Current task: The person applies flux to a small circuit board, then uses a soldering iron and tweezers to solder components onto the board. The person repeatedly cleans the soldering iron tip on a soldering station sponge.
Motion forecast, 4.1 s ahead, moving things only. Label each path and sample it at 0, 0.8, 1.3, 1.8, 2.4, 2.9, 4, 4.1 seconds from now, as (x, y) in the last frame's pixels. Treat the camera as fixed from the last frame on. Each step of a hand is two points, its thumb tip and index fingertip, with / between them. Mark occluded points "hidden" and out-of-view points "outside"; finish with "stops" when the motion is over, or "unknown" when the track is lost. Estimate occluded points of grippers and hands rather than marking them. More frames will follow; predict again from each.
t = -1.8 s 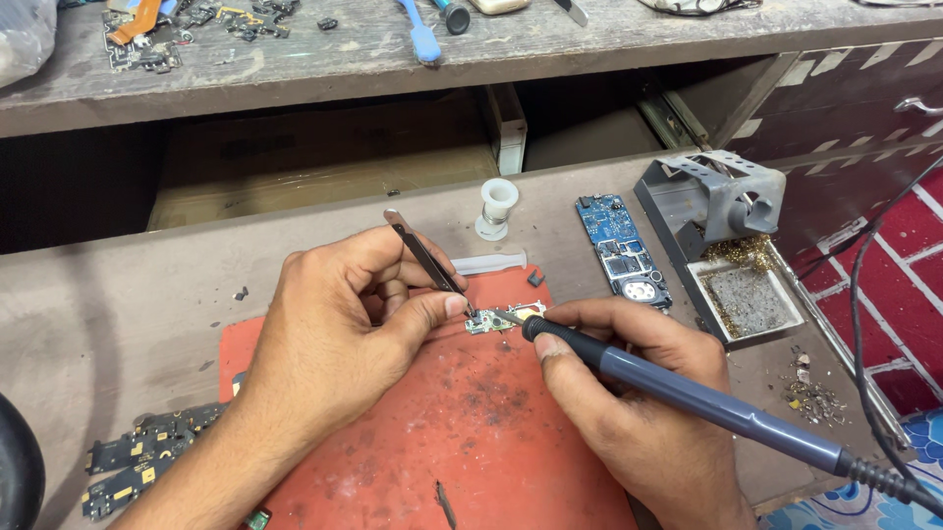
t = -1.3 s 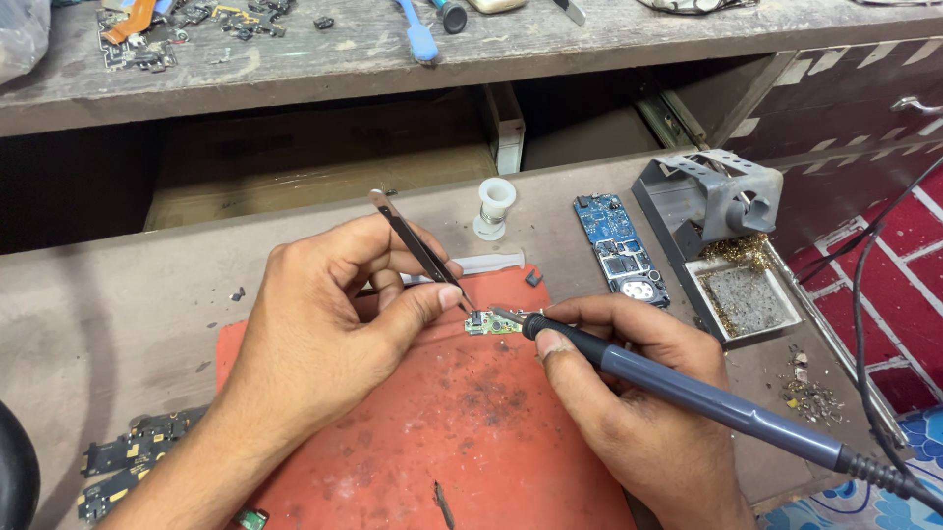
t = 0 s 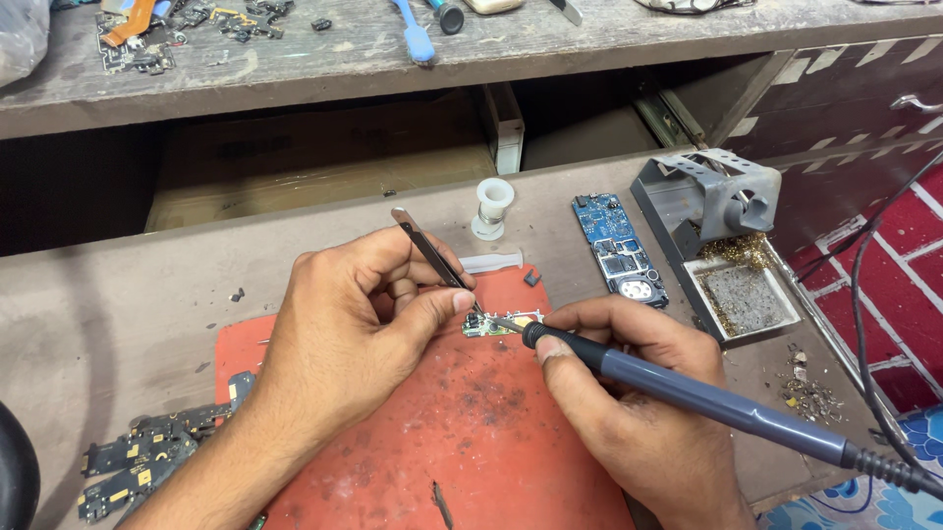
black metal tweezers: (436, 261) (433, 258) (436, 261) (435, 262) (437, 265) (434, 261) (413, 241) (407, 238)
left hand: (457, 297)/(459, 287) (451, 295)/(456, 284) (454, 297)/(456, 284) (456, 299)/(457, 282) (454, 296)/(456, 288) (452, 294)/(451, 291) (436, 272)/(428, 268) (429, 273)/(414, 276)

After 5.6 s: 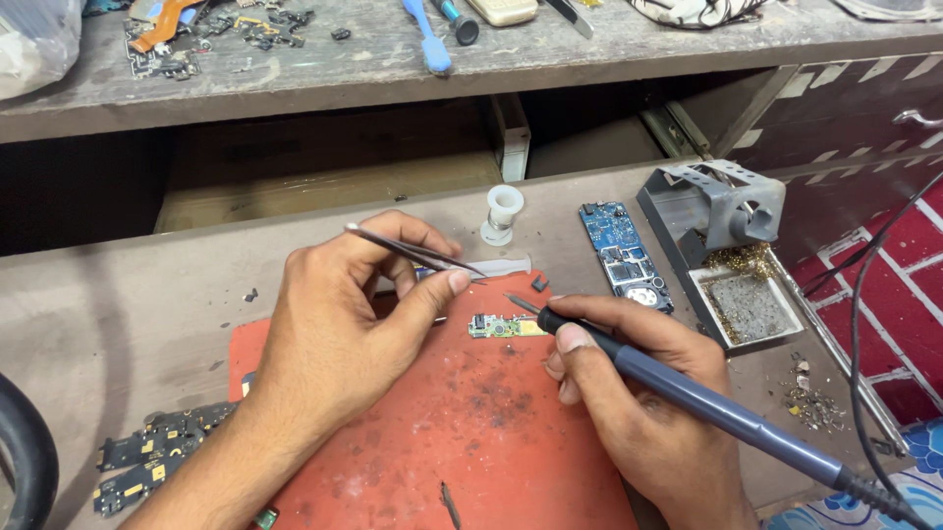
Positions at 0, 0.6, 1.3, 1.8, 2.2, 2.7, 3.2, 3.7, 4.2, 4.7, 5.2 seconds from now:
black metal tweezers: (415, 252) (433, 245) (431, 251) (437, 256) stops
left hand: (449, 282)/(443, 262) (457, 287)/(458, 260) (452, 284)/(454, 255) (459, 288)/(458, 267) (465, 290)/(465, 276) (465, 295)/(464, 278) (465, 295)/(461, 282) stops
right hand: (566, 337)/(552, 307) (549, 351)/(550, 315) (551, 347)/(549, 316) (550, 343)/(548, 316) (549, 341)/(548, 314) (549, 337)/(549, 312) (547, 340)/(547, 312) (552, 337)/(552, 312) (559, 341)/(556, 311) (549, 350)/(552, 317) (552, 351)/(556, 319)

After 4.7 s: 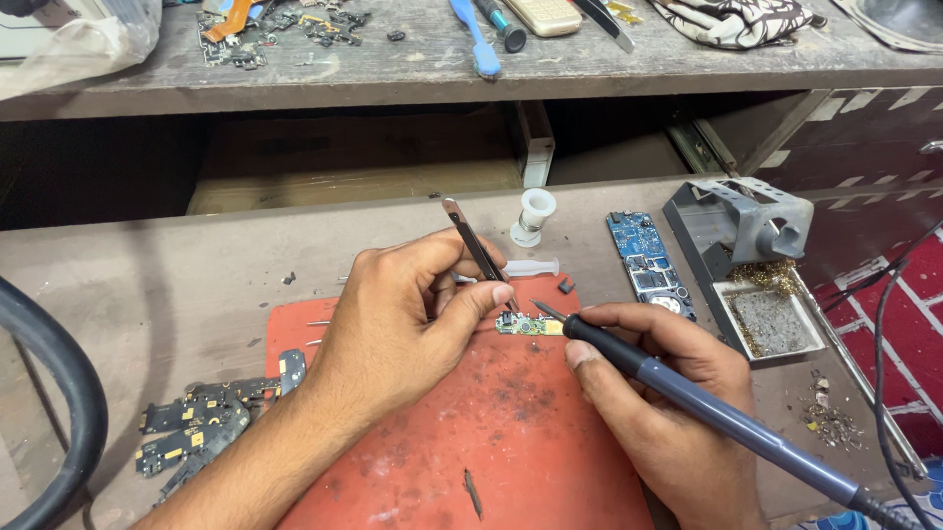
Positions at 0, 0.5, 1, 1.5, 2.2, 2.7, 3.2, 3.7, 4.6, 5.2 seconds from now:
blue-grey soldering iron: (715, 412) (720, 404) (721, 403) (722, 406) (727, 391) (710, 345) (709, 342) (709, 341) (702, 334) (702, 317)
left hand: (498, 287)/(498, 280) (498, 286)/(495, 279) (496, 286)/(493, 277) (491, 291)/(486, 279) (491, 288)/(479, 282) stops
right hand: (577, 347)/(581, 315) (580, 347)/(584, 318) (578, 345)/(581, 322) (580, 351)/(583, 327) (574, 354)/(575, 326) (566, 341)/(564, 321) (565, 338)/(566, 319) (569, 338)/(567, 319) (565, 336)/(564, 320) (567, 329)/(564, 315)

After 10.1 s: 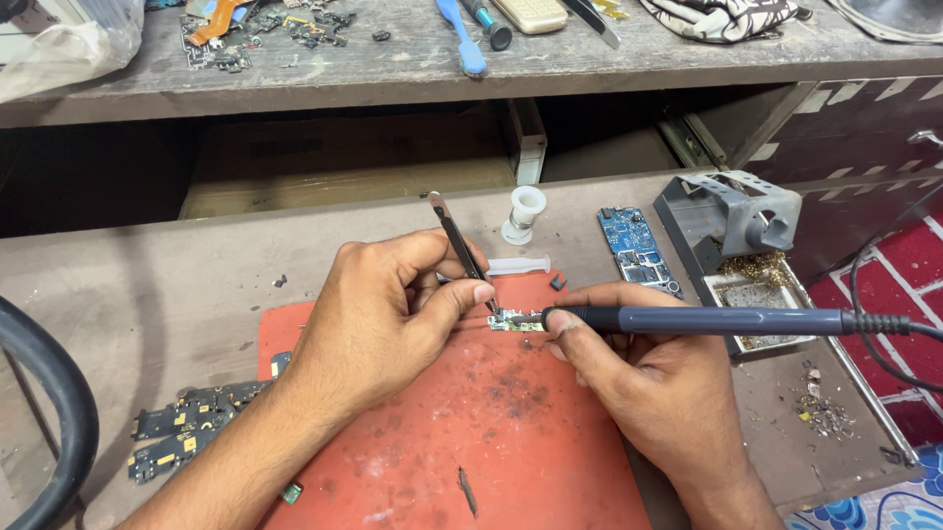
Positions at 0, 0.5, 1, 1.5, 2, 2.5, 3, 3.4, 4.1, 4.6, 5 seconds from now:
right hand: (559, 321)/(558, 312) (556, 317)/(555, 311) (565, 323)/(562, 292) (561, 320)/(556, 302) (559, 319)/(556, 302) (560, 318)/(554, 301) (569, 309)/(560, 294) (575, 313)/(568, 304) stops

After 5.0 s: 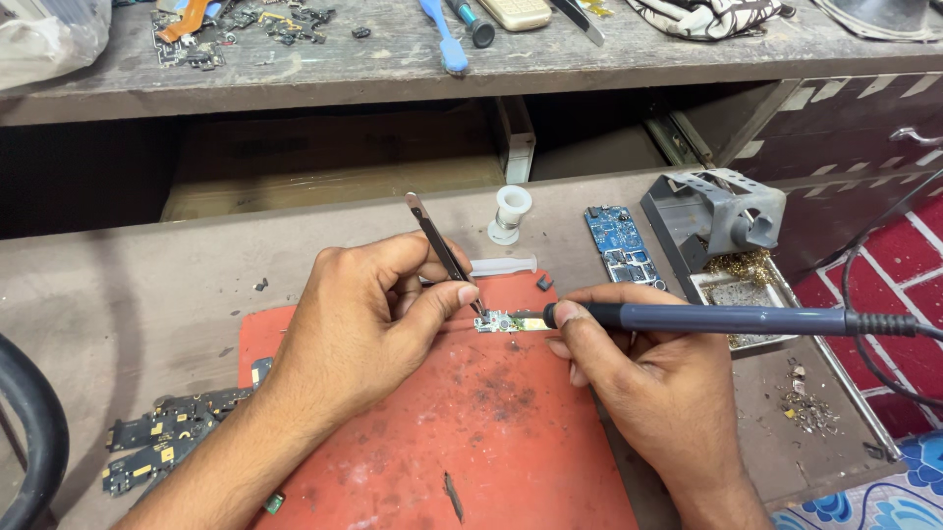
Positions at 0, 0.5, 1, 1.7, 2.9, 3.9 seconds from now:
black metal tweezers: (445, 255) (446, 254) (446, 252) (447, 253) (536, 211) (787, 203)
blue-grey soldering iron: (697, 319) (700, 315) (728, 325) (704, 320) (884, 367) (898, 304)
left hand: (462, 288)/(461, 284) (464, 288)/(459, 285) (466, 287)/(464, 279) (468, 287)/(465, 280) (551, 256)/(540, 244) (734, 230)/(724, 222)
right hand: (570, 313)/(563, 304) (572, 312)/(564, 304) (592, 306)/(584, 290) (574, 312)/(567, 301) (742, 304)/(728, 282) (779, 271)/(775, 262)

